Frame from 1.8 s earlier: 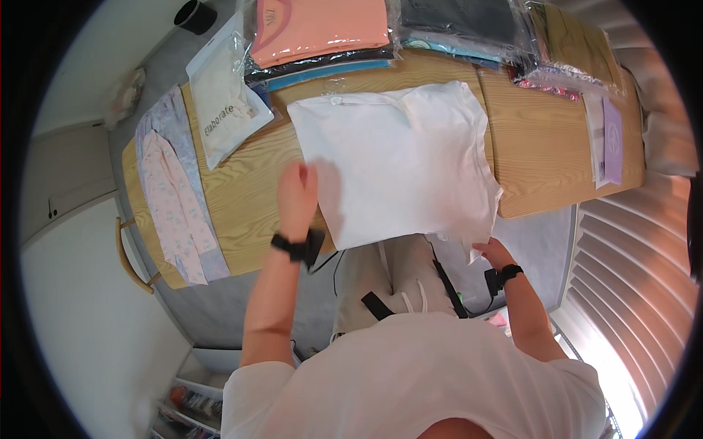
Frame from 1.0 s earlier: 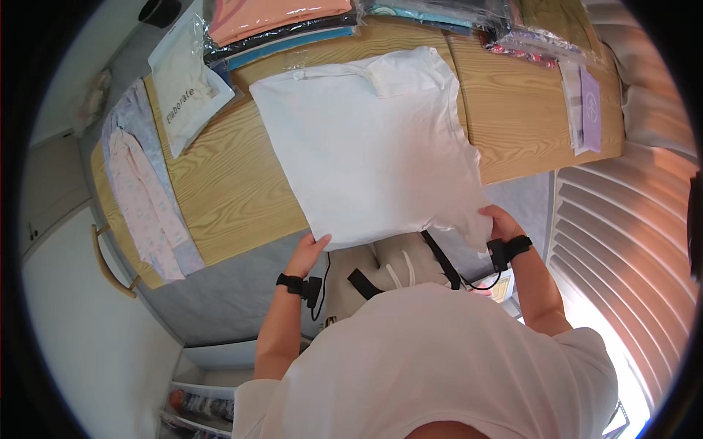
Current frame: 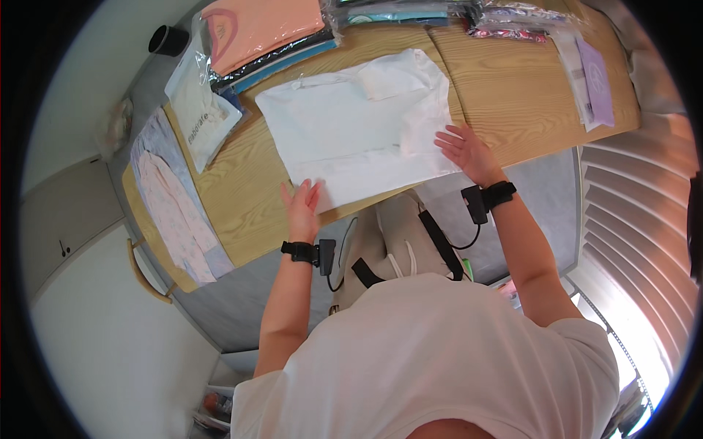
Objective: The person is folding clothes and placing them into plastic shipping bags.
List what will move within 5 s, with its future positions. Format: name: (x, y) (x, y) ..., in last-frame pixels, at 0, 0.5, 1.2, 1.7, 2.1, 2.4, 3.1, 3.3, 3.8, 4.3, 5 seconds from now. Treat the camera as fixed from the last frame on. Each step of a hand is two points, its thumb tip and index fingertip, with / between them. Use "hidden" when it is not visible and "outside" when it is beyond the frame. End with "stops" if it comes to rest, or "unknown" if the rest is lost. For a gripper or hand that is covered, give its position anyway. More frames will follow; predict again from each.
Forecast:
white T-shirt: (357, 128) (368, 119) (379, 119) (371, 122) (353, 132) (354, 130) (347, 128) (348, 127) (347, 131) (343, 129) (355, 133)
left hand: (302, 186)/(287, 181) (380, 136)/(377, 114) (392, 126)/(382, 121) (312, 165)/(312, 153) (291, 183)/(285, 175) (294, 162)/(293, 147) (336, 155)/(331, 148) (348, 153)/(344, 146) (289, 172)/(284, 169) (379, 148)/(393, 121) (367, 182)/(373, 178)
right hand: (464, 126)/(449, 130) (466, 161)/(468, 157) (470, 153)/(474, 151) (464, 161)/(468, 156) (456, 167)/(462, 166) (444, 167)/(454, 166) (417, 129)/(422, 121) (419, 130)/(422, 122) (419, 129)/(422, 127) (425, 158)/(420, 146) (447, 177)/(450, 169)

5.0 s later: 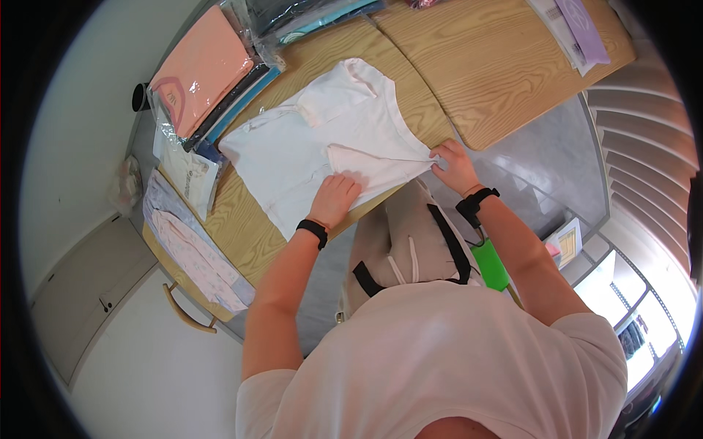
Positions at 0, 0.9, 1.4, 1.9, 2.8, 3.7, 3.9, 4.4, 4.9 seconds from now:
white T-shirt: (327, 148) (322, 149) (321, 147) (324, 149) (323, 149) (328, 162) (328, 166) (333, 170) (325, 169)
left hand: (351, 193)/(357, 188) (335, 196)/(339, 178) (319, 172)/(324, 157) (356, 190)/(349, 161) (359, 183)/(342, 154) (257, 157)/(256, 151) (258, 186)/(256, 180) (273, 206)/(272, 200) (320, 195)/(309, 163)
right hand: (434, 166)/(435, 157) (442, 169)/(438, 163) (436, 169)/(432, 162) (442, 171)/(441, 163) (435, 141)/(443, 157) (375, 96)/(368, 94) (389, 120)/(382, 120) (398, 134)/(389, 135) (389, 150)/(380, 150)

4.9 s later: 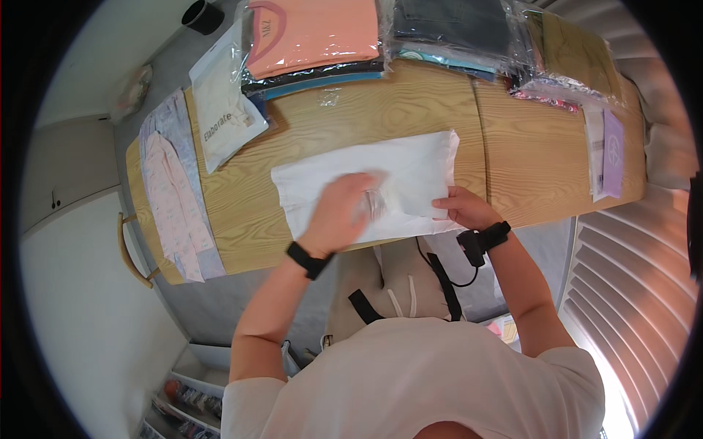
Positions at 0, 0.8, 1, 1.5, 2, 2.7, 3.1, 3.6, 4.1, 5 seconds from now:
white T-shirt: (373, 190) (373, 190) (371, 191) (371, 192) (368, 192) (370, 191) (351, 199) (339, 196) (343, 192) (367, 179)
left hand: (360, 212)/(368, 179) (407, 210)/(415, 193) (387, 191)/(389, 191) (368, 173)/(359, 176) (383, 213)/(388, 191) (299, 196)/(287, 204) (279, 211)/(281, 207) (280, 224)/(278, 207) (280, 222)/(280, 205) (396, 171)/(379, 151)
right hand: (436, 201)/(424, 196) (453, 141)/(446, 134) (451, 141)/(446, 136) (440, 139)/(445, 137) (440, 138)/(446, 136) (373, 206)/(375, 180) (359, 208)/(358, 185) (330, 219)/(327, 195) (330, 213)/(319, 196) (412, 189)/(403, 187)

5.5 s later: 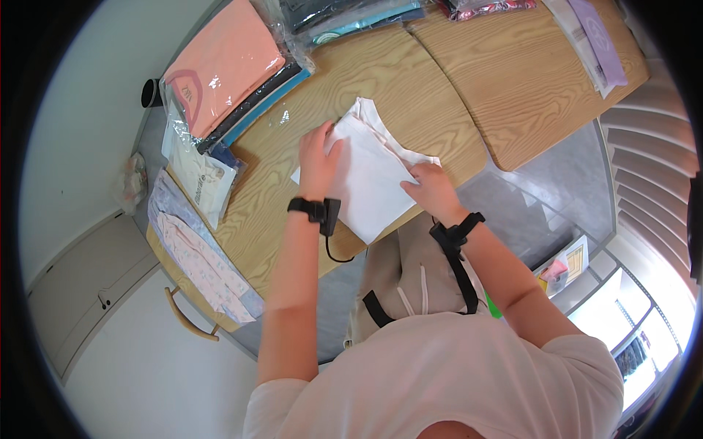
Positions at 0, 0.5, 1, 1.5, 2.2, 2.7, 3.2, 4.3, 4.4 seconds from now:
white T-shirt: (368, 176) (376, 174) (384, 171) (380, 167) (361, 157) stops
white plastic bag with patterned stripe: (579, 47) (579, 47) (579, 47) (579, 47) (579, 47) (579, 47) (579, 47) (613, 27) (612, 34)
left hand: (339, 142)/(333, 123) (353, 123)/(348, 114) (364, 112)/(355, 106) (350, 137)/(338, 112) (377, 199)/(361, 162) (372, 205)/(357, 164) (353, 196)/(323, 160) (365, 183)/(332, 150) (367, 181)/(334, 148)
right hand: (405, 185)/(412, 175) (419, 182)/(429, 177) (427, 175)/(435, 169) (402, 187)/(397, 162) (367, 152)/(359, 123) (426, 157)/(431, 121) (573, 82)/(581, 74) (620, 68)/(615, 57) (625, 71)/(620, 61)

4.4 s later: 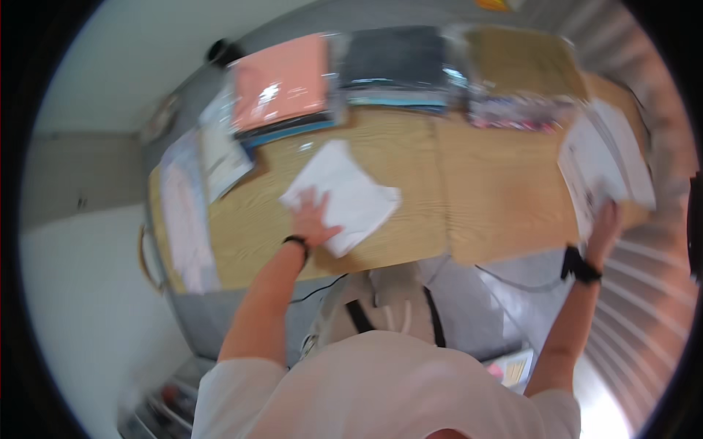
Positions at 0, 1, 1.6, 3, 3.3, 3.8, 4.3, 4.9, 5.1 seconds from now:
white plastic bag with patterned stripe: (603, 165) (249, 271) (364, 227) (197, 251) (198, 258) (211, 258) (215, 254) (243, 260) (253, 253)
left hand: (338, 231)/(324, 193) (204, 260)/(208, 243) (270, 209)/(290, 187) (190, 285)/(209, 268) (199, 279)/(216, 271) (227, 280)/(237, 283) (250, 321)/(253, 313) (263, 316)/(264, 306) (271, 302)/(271, 288)
right hand: (603, 202)/(603, 192) (300, 287)/(297, 272) (442, 251)/(443, 236) (223, 310)/(195, 264) (231, 314)/(205, 268) (226, 270)/(227, 257) (206, 233)/(203, 226) (277, 276)/(264, 274) (277, 271)/(266, 269)

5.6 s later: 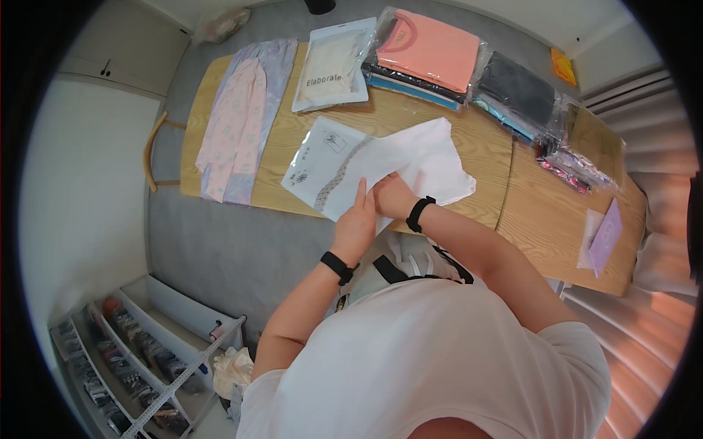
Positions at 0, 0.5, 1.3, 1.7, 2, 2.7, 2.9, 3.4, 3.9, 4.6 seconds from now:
white T-shirt: (428, 162) (428, 162) (438, 170) (429, 173) (429, 182) (438, 200) (444, 176) (434, 188) (385, 189) (393, 198)
white plastic bag with patterned stripe: (335, 170) (330, 161) (327, 159) (327, 159) (327, 159) (327, 159) (324, 158) (325, 159) (326, 159) (331, 161)
left hand: (366, 214)/(369, 187) (357, 201)/(356, 183) (407, 214)/(424, 203) (396, 196)/(398, 185) (411, 183)/(415, 180) (410, 206)/(426, 190) (376, 196)/(371, 174) (376, 193)/(373, 178) (365, 198)/(363, 189) (361, 198)/(364, 168)
right hand: (372, 204)/(373, 194) (384, 208)/(379, 201) (441, 227)/(438, 203) (443, 212)/(434, 203) (446, 221)/(437, 211) (462, 209)/(451, 202) (465, 204)/(458, 191) (456, 212)/(451, 201) (417, 207)/(407, 197) (411, 205)/(406, 198)

